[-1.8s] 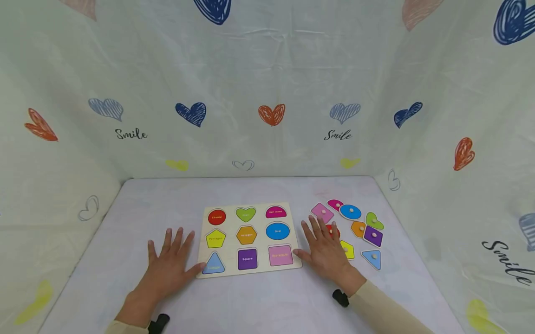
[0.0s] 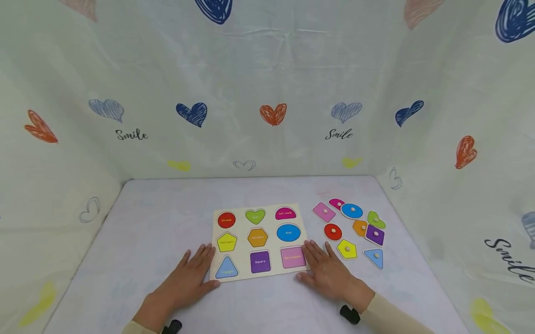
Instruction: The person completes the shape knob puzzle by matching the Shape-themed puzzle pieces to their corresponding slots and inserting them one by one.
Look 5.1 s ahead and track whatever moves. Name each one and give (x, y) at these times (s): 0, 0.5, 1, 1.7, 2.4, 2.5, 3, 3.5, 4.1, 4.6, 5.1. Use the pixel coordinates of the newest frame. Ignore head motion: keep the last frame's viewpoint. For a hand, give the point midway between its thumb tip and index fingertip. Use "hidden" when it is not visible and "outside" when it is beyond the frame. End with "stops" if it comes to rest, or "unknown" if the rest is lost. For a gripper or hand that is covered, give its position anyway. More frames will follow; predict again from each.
red circle puzzle piece: (333, 232) (333, 232) (332, 231) (332, 230) (297, 214) (290, 213) (265, 213) (240, 216) (227, 219) stops
right hand: (297, 264) (329, 232) (333, 233) (334, 233) (298, 217) (291, 216) (265, 214) (238, 217) (226, 218) stops

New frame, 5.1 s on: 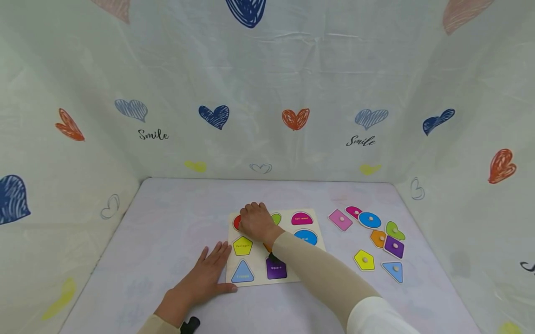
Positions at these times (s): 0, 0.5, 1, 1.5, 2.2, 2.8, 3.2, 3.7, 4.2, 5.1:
right hand: (239, 221) (237, 221) (237, 221) (243, 220) (264, 217) (296, 214) (325, 216) (370, 222) (394, 232) (400, 236)

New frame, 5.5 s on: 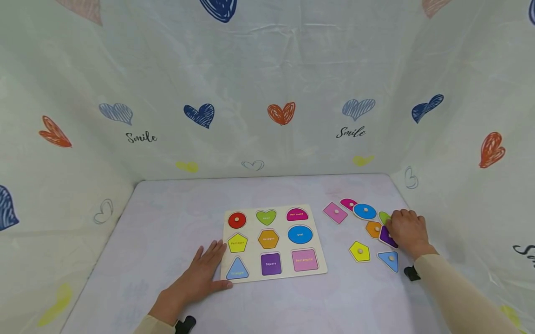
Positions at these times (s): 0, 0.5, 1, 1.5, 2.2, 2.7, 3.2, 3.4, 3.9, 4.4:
green heart puzzle piece: (388, 220) (385, 217) (381, 213) (356, 209) (327, 208) (306, 209) (282, 212) (275, 213) (265, 216) (265, 217)
right hand: (393, 225) (392, 221) (388, 219) (364, 212) (332, 209) (309, 211) (285, 211) (277, 212) (268, 215) (265, 216)

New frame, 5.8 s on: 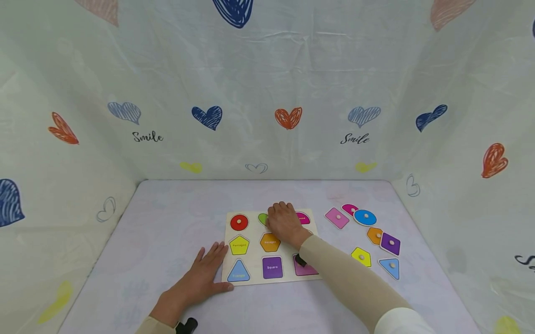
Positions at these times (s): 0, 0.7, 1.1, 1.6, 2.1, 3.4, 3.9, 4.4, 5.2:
magenta half-circle puzzle piece: (350, 209) (350, 209) (350, 209) (350, 209) (350, 209) (350, 209) (350, 209) (350, 208) (337, 204)
right hand: (267, 220) (268, 219) (273, 217) (289, 213) (312, 212) (356, 211) (356, 212) (356, 212) (343, 209)

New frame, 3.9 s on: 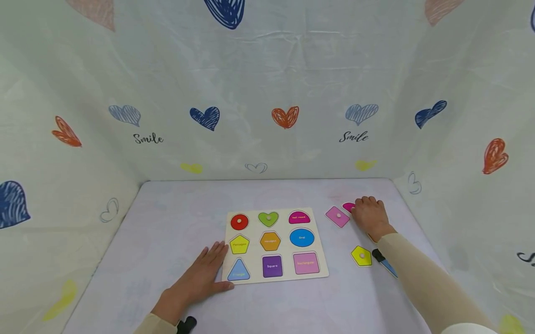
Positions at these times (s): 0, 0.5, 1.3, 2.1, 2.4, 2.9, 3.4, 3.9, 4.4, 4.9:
magenta half-circle puzzle piece: (350, 208) (350, 206) (337, 203) (316, 204) (308, 206) (301, 212) (299, 216) stops
right hand: (357, 211) (357, 210) (343, 208) (319, 207) (311, 210) (302, 215) (299, 217) stops

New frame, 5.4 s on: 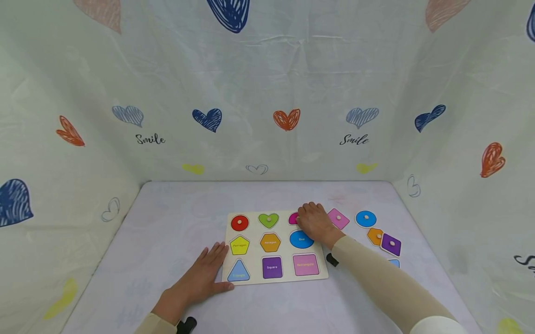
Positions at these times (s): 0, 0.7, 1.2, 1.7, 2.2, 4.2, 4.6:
yellow pentagon puzzle piece: (361, 259) (361, 259) (361, 259) (361, 259) (361, 259) (350, 244) (342, 240)
right hand: (297, 219) (306, 217) (327, 213) (340, 213) (349, 219) (351, 248) (342, 241)

